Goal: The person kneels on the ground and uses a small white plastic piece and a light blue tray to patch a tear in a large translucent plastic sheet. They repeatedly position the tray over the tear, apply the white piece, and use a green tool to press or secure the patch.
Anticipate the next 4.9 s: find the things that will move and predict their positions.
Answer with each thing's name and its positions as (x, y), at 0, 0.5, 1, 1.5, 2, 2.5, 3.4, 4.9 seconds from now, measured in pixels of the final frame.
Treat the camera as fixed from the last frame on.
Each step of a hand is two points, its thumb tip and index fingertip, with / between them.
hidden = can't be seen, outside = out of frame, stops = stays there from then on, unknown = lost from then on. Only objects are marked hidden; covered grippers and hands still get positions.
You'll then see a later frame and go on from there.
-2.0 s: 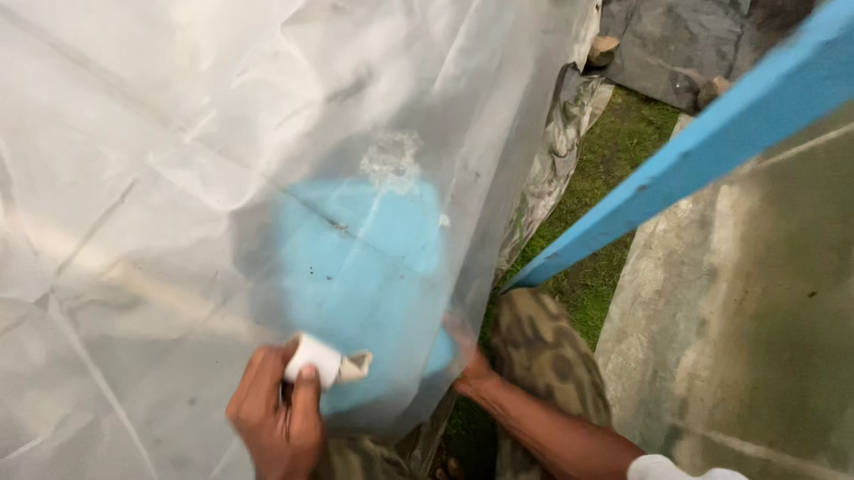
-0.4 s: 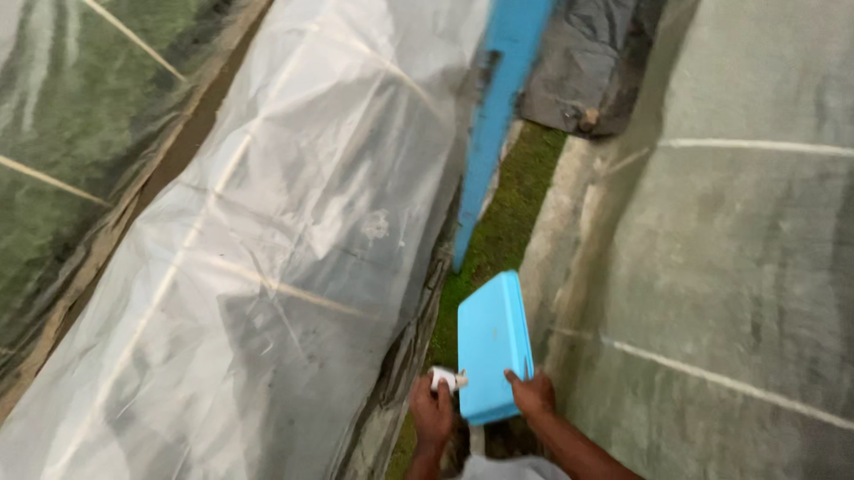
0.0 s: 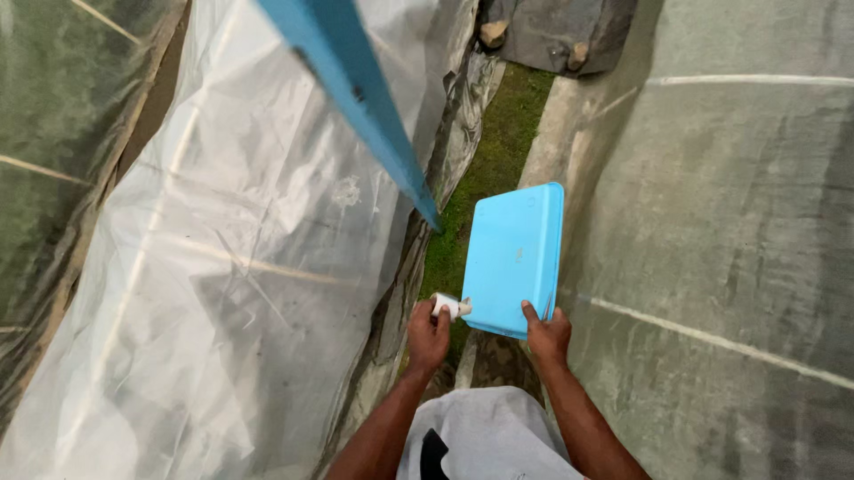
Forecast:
light blue plastic tray: (514, 260) (563, 172) (597, 86) outside outside outside outside outside
white tape roll: (447, 307) (506, 198) (501, 117) outside outside outside outside outside
left hand: (445, 306)/(440, 299) (504, 195)/(497, 193) (500, 114)/(492, 117) outside outside outside outside outside
right hand: (525, 304)/(535, 312) (585, 209)/(594, 216) (618, 118)/(626, 128) outside/(660, 1) outside outside outside outside

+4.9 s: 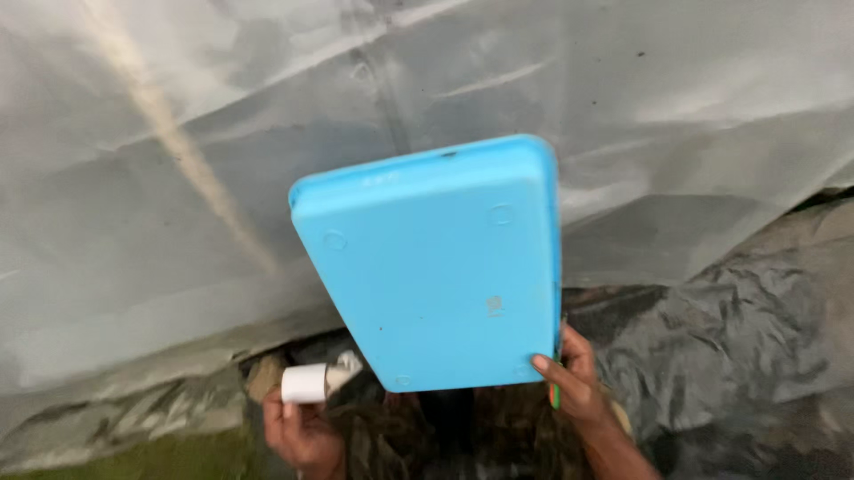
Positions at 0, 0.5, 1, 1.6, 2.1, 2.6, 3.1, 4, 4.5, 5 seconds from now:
light blue plastic tray: (434, 267) (537, 227) (627, 291) (535, 323) (504, 326) (509, 329) (520, 337) (541, 313) (534, 308) (539, 292)
white tape roll: (306, 384) (363, 405) (350, 367) (340, 332) (361, 319) (381, 306) (401, 293) hidden hidden hidden
green-handled scissors: (555, 389) (572, 397) (679, 409) (631, 353) hidden hidden hidden (616, 378) (603, 350) (599, 340)
large translucent plastic sheet: (400, 107) (400, 107) (400, 107) (400, 107) (308, 221) (381, 230) (412, 215) (423, 190) (423, 189) (413, 185)
left hand: (281, 400)/(296, 388) (312, 417)/(320, 394) (372, 319)/(360, 313) (370, 309)/(369, 312) (381, 299)/(377, 300) (375, 285)/(374, 286) (437, 290)/(425, 283) (430, 290)/(426, 289) (438, 300)/(422, 297) (441, 311)/(422, 302)
right hand: (541, 357)/(532, 326) (584, 370)/(586, 346) (668, 377)/(673, 377) (606, 358)/(605, 345) (565, 330)/(561, 311) (598, 373)/(591, 349) (606, 389)/(602, 372) (603, 352)/(591, 353) (591, 347)/(584, 349) (586, 339)/(578, 330)

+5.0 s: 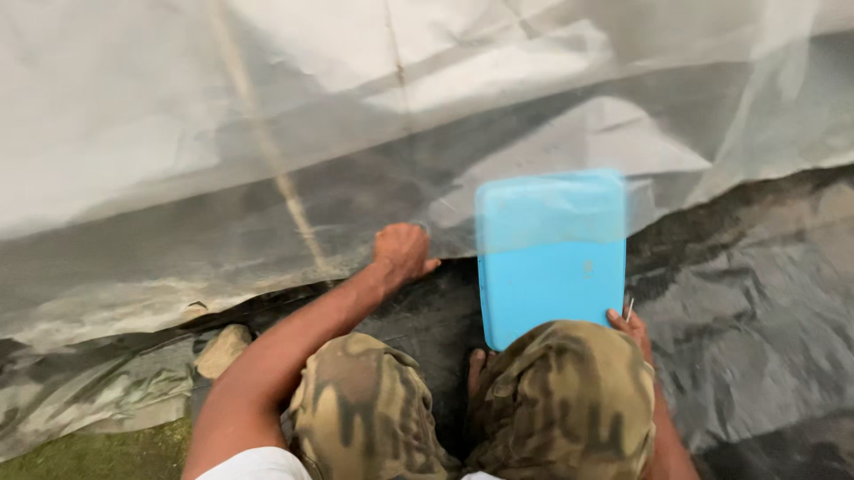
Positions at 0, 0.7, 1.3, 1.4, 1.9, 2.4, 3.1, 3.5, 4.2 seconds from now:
light blue plastic tray: (552, 259) (495, 171) (398, 25) (398, 20) (405, 34) (393, 25) stops
white tape roll: hidden (381, 345) (380, 183) (365, 130) (362, 96) (363, 108) (360, 113) (367, 125) (374, 111)
green-handled scissors: (628, 311) (565, 263) (475, 169) (475, 173) (552, 257) (577, 228) (450, 143) (430, 155) (443, 139)
large translucent plastic sheet: (407, 120) (370, 131) (353, 91) stops
left hand: (435, 264)/(412, 254) (438, 317)/(419, 317) (362, 146)/(377, 168) (311, 91)/(353, 118) (311, 71)/(350, 93) (328, 95)/(355, 102) (334, 111)/(347, 112) (350, 119)/(358, 118) (367, 128)/(373, 98)
right hand: (612, 310)/(601, 303) (560, 222)/(552, 212) (464, 149)/(457, 143) (458, 154)/(453, 148) (588, 189)/(583, 188) (565, 160)/(560, 157) (418, 66)/(402, 90) (383, 128)/(392, 123) (395, 110)/(400, 118)

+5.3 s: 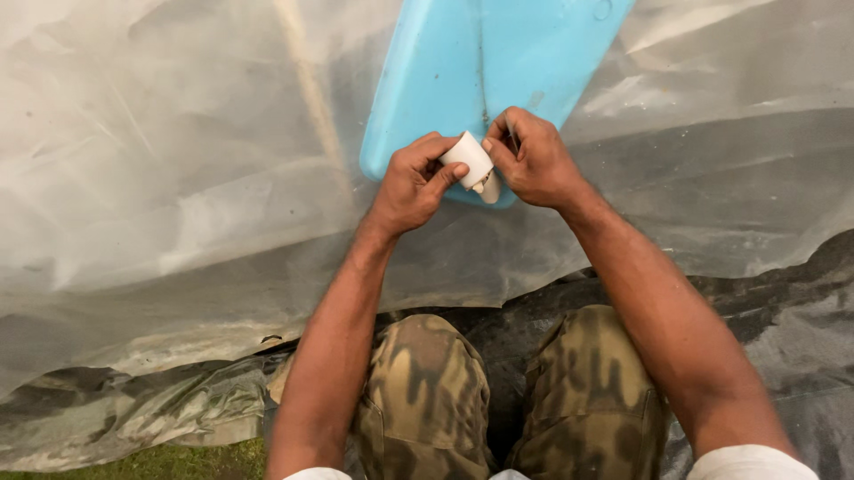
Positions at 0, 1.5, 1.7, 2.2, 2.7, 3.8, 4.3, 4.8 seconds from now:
white tape roll: (467, 160) (483, 140) (482, 145) (479, 144) (479, 145) (472, 142) stops
green-handled scissors: (515, 139) (536, 101) (534, 102) (533, 94) (547, 87) (542, 99) (540, 83) (534, 92)
left hand: (467, 166)/(472, 145) (475, 154)/(471, 120) (477, 154)/(471, 123) (475, 151)/(467, 121) (474, 150)/(468, 120) (468, 147)/(464, 119) stops
right hand: (485, 142)/(497, 145) (491, 114)/(517, 109) (489, 116)/(515, 111) (483, 114)/(513, 107) (485, 107)/(524, 98) (496, 116)/(522, 106) (484, 100)/(514, 106) (477, 106)/(514, 111)

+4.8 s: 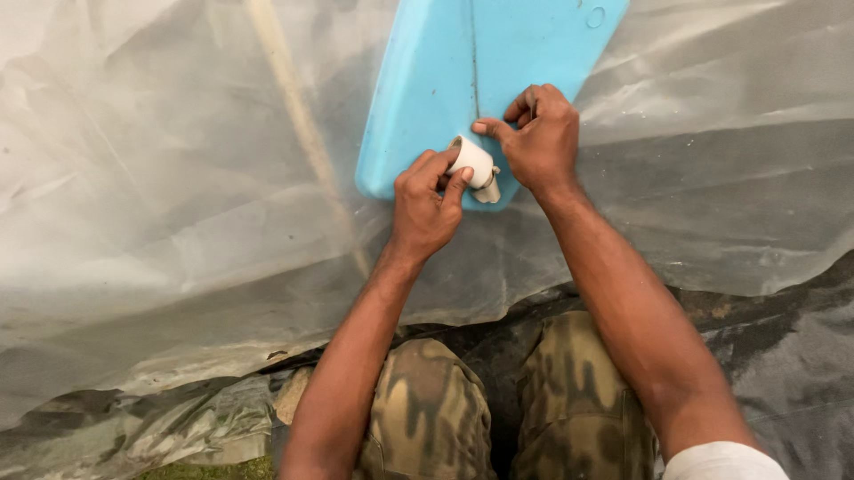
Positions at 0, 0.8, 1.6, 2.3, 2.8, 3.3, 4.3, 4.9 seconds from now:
white tape roll: (471, 163) (466, 172) (461, 172) (459, 174) (459, 176) (459, 177) (455, 203) (457, 196)
green-handled scissors: (536, 107) (624, 292) (532, 214) (538, 202) (525, 190) (513, 183) (514, 127) (516, 126)
left hand: (467, 167)/(463, 145) (462, 168)/(455, 164) (455, 167)/(453, 167) (454, 169)/(451, 173) (454, 171)/(451, 174) (454, 174)/(449, 177) (445, 192)/(448, 122) (449, 185)/(449, 118)
right hand: (477, 122)/(515, 126) (597, 309)/(599, 307) (543, 232)/(518, 208) (545, 224)/(531, 205) (532, 208)/(521, 195) (520, 204)/(513, 191) (477, 126)/(525, 152) (475, 148)/(522, 154)

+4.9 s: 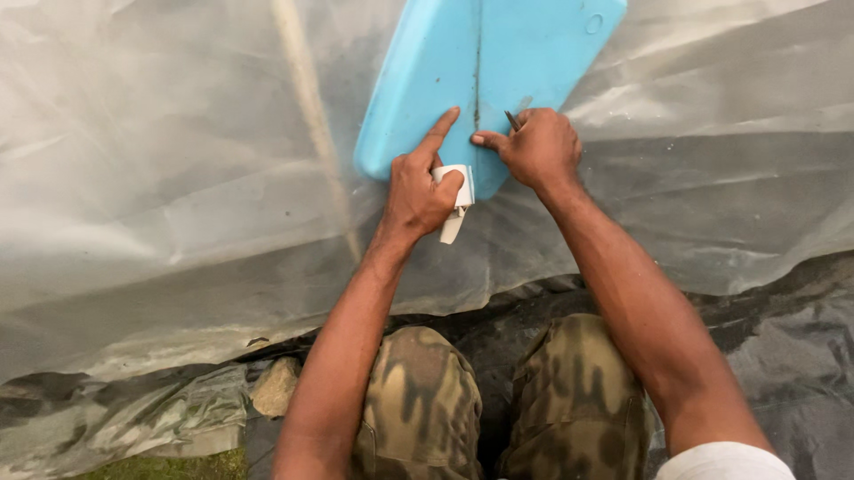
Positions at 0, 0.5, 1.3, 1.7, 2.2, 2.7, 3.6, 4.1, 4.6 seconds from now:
light blue plastic tray: (487, 77) (487, 77) (487, 77) (487, 77) (487, 77) (484, 76) (843, 415) outside outside
white tape roll: (455, 185) (454, 187) (442, 184) (439, 180) (430, 181) (440, 184) (483, 222) (510, 261) (502, 288)
green-handled scissors: (514, 123) (522, 87) (600, 328) (590, 297) (576, 284) (513, 252) outside (774, 386) outside
large translucent plastic sheet: (420, 127) (420, 127) (420, 127) (420, 127) (556, 160) (683, 71) stops
left hand: (449, 174)/(451, 109) (447, 177)/(451, 112) (434, 171)/(438, 119) (430, 167)/(437, 125) (417, 171)/(426, 127) (432, 175)/(438, 127) (477, 219)/(469, 178) (499, 277)/(470, 249) (494, 312)/(473, 288)
right hand: (473, 142)/(518, 151) (477, 116)/(526, 121) (601, 301)/(587, 296) (597, 274)/(598, 263) (581, 234)/(567, 232) (491, 213)/(488, 213) outside outside/(830, 320) (702, 324)/(727, 296)

